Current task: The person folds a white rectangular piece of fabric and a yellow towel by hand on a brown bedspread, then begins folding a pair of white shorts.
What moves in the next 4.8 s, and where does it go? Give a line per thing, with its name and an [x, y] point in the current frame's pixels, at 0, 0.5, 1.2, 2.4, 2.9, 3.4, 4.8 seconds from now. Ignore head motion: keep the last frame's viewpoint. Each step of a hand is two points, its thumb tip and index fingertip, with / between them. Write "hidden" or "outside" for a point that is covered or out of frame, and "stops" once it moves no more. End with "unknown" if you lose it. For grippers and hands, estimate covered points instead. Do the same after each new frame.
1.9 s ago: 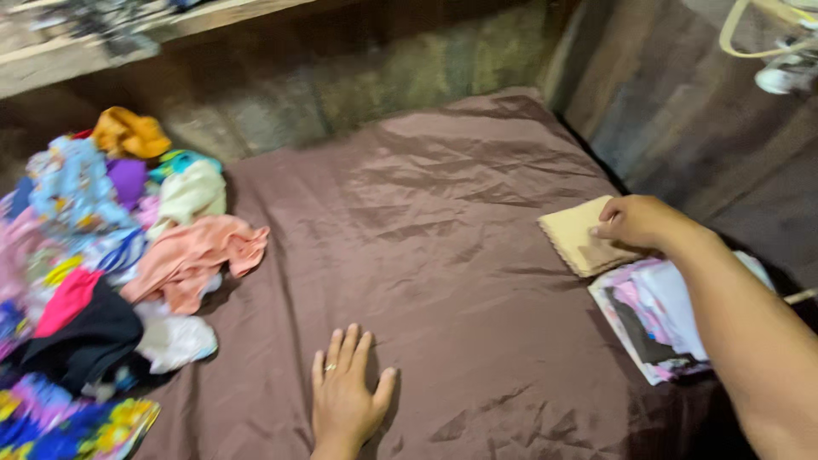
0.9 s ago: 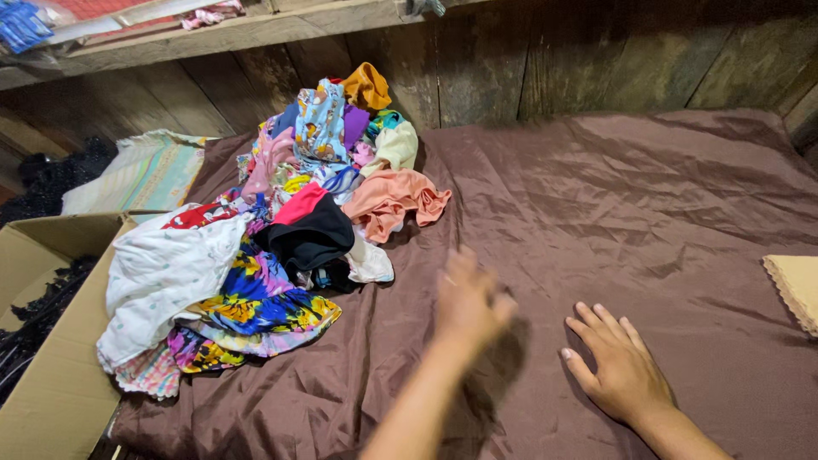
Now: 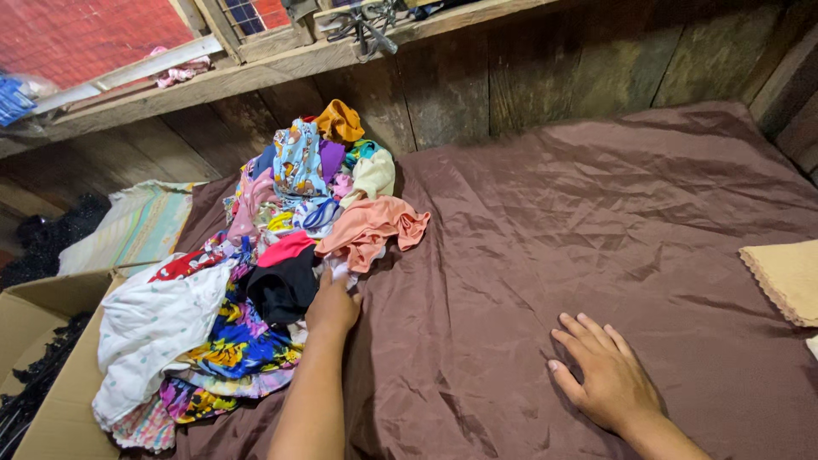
pinkish-white shorts: [339, 270] [453, 294] [544, 379] [553, 437] [618, 297] [582, 351] [591, 355]
left hand: [358, 298]/[350, 281] [398, 264]/[407, 271] [512, 416]/[508, 403] [566, 400]/[571, 383] [578, 307]/[584, 292] [536, 410]/[528, 385] [629, 384]/[624, 383]
right hand: [554, 366]/[555, 328] [553, 368]/[554, 324] [587, 413]/[576, 405] [581, 421]/[586, 369] [660, 323]/[646, 304] [680, 427]/[660, 407] [686, 421]/[701, 393]

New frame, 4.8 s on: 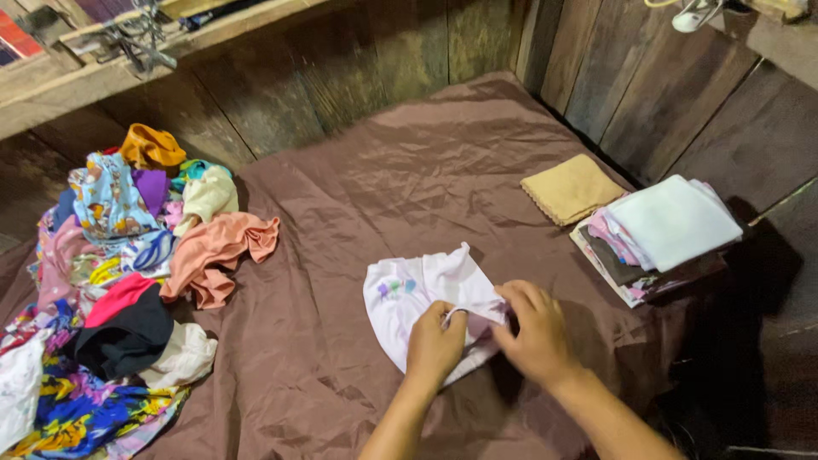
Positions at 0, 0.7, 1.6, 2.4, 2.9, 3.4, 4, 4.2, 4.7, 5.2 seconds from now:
pinkish-white shorts: [427, 300] [450, 316] [455, 323] [458, 318] [427, 318] [456, 340] [468, 307] [457, 317] [478, 336] [451, 296]
left hand: [459, 312]/[459, 313] [493, 359]/[472, 344] [490, 372]/[477, 369] [416, 347]/[415, 326] [312, 304]/[324, 297] [389, 321]/[400, 316] [477, 350]/[462, 353] [485, 369]/[478, 372] [474, 395]/[472, 414] [445, 383]/[436, 364]
right hand: [498, 323]/[501, 298] [468, 313]/[473, 308] [467, 323]/[469, 299] [491, 295]/[477, 295] [529, 296]/[527, 290] [519, 297]/[527, 274] [436, 321]/[434, 316] [430, 319]/[424, 316] [436, 328]/[427, 328] [531, 231]/[536, 218]

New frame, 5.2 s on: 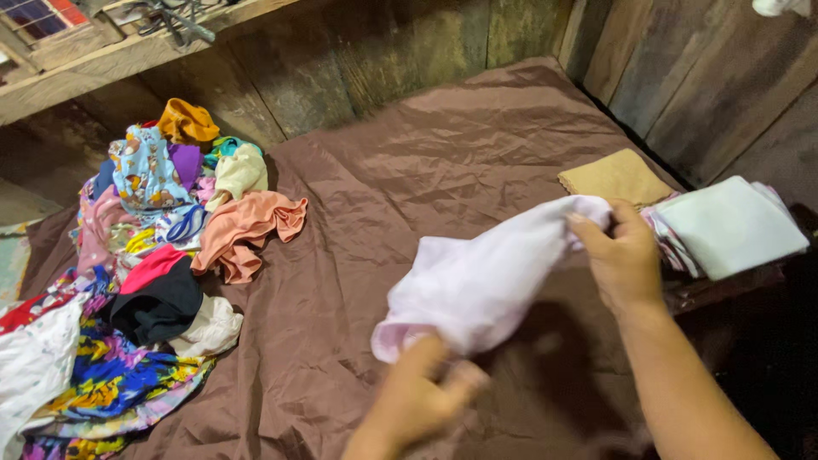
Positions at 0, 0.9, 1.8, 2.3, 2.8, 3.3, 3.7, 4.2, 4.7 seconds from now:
pinkish-white shorts: [479, 284] [497, 301] [489, 316] [421, 265] [435, 262] [433, 270] [437, 269] [427, 227] [436, 258]
left hand: [469, 373]/[459, 352] [422, 346]/[423, 331] [406, 390]/[403, 377] [313, 218]/[317, 204] [444, 350]/[443, 323] [350, 309]/[331, 313] [337, 320]/[344, 308] [329, 227]/[330, 211] [356, 322]/[357, 300]
right hand: [571, 223]/[577, 209] [520, 389]/[517, 351] [535, 377]/[527, 360] [487, 184]/[475, 180] [533, 254]/[524, 241] [457, 367]/[451, 329] [497, 330]/[489, 313] [512, 181]/[501, 165] [543, 291]/[528, 272]

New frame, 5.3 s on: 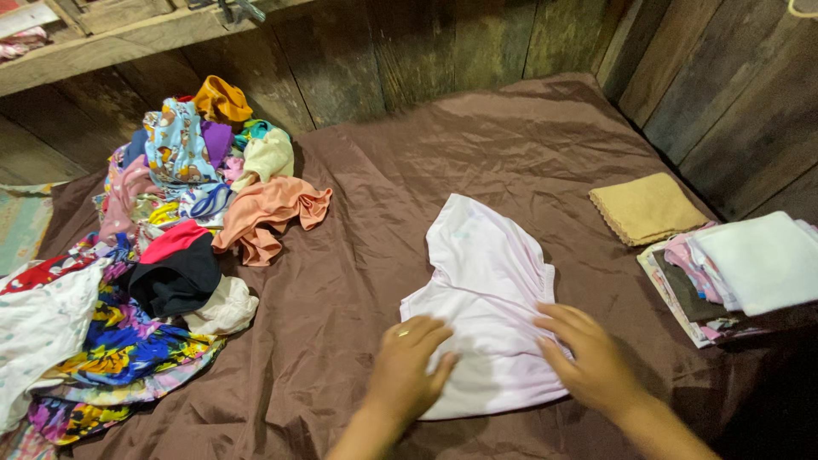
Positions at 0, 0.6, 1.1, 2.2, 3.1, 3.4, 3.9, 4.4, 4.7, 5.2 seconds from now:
pinkish-white shorts: [483, 313] [481, 307] [484, 283] [488, 305] [488, 313] [491, 315] [497, 311] [501, 318] [505, 309] [511, 308]
left hand: [457, 357]/[447, 332] [452, 361]/[418, 309] [522, 362]/[508, 311] [470, 363]/[437, 312] [451, 341]/[416, 296] [476, 354]/[453, 303] [498, 389]/[472, 331] [453, 267]/[429, 245] [460, 247]/[447, 249] [458, 249]/[456, 267]
right hand: [543, 346]/[540, 327] [518, 332]/[510, 301] [521, 317]/[514, 281] [494, 348]/[494, 306] [528, 342]/[534, 302] [521, 353]/[523, 306] [508, 365]/[512, 318] [563, 279]/[571, 260] [567, 272]/[578, 270] [581, 271]/[584, 258]

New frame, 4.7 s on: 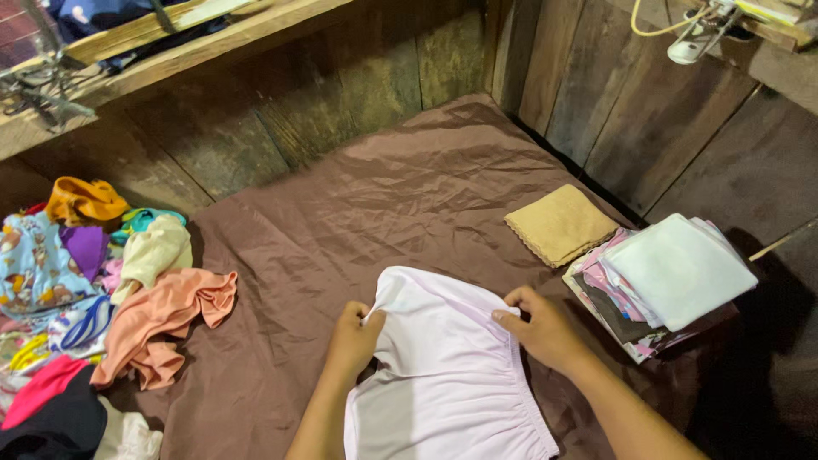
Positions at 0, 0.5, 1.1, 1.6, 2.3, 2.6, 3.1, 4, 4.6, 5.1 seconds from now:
pinkish-white shorts: [445, 371] [449, 371] [451, 375] [450, 369] [453, 374] [450, 372] [451, 375] [442, 392] [440, 397] [439, 398]
left hand: [386, 312]/[375, 315] [382, 316]/[385, 336] [360, 306]/[360, 307] [389, 310]/[388, 307] [389, 344]/[397, 325] [388, 352]/[396, 333] [352, 359]/[345, 356] [345, 416]/[347, 401] [351, 442]/[358, 411] [341, 417]/[345, 406]
right hand: [497, 317]/[508, 311] [509, 314]/[511, 298] [520, 316]/[518, 299] [400, 386]/[397, 358] [404, 383]/[406, 364] [406, 385]/[406, 366] [406, 389]/[399, 354] outside stops

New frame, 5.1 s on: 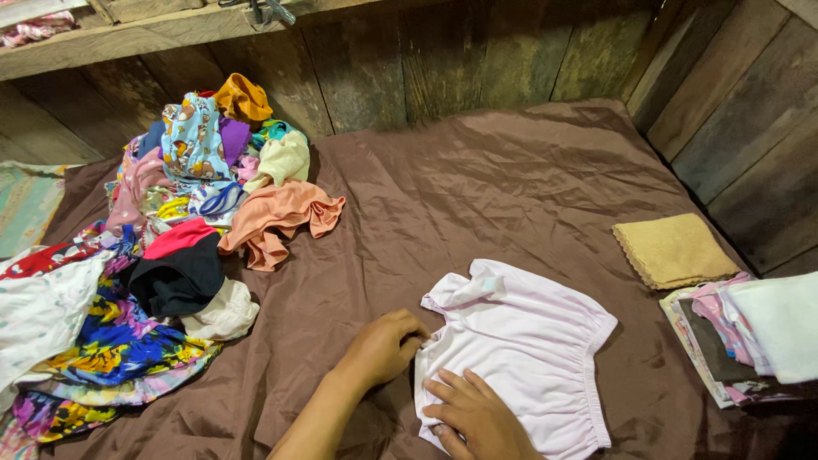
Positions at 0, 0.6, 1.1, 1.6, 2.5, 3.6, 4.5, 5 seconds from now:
pinkish-white shorts: [514, 358] [516, 360] [509, 362] [513, 366] [502, 371] [504, 355] [524, 327] [512, 327]
left hand: [420, 341]/[425, 334] [417, 324]/[416, 321] [424, 327]/[416, 317] [431, 399]/[415, 377] [412, 447]/[402, 413] [451, 382]/[425, 333] [493, 261]/[498, 232] [480, 271]/[466, 274]
right hand: [440, 436]/[429, 416] [442, 435]/[431, 416] [422, 448]/[409, 429] [512, 432]/[503, 400] [539, 406]/[542, 365] [544, 389]/[555, 353] [498, 318]/[513, 278] [495, 314]/[511, 281]

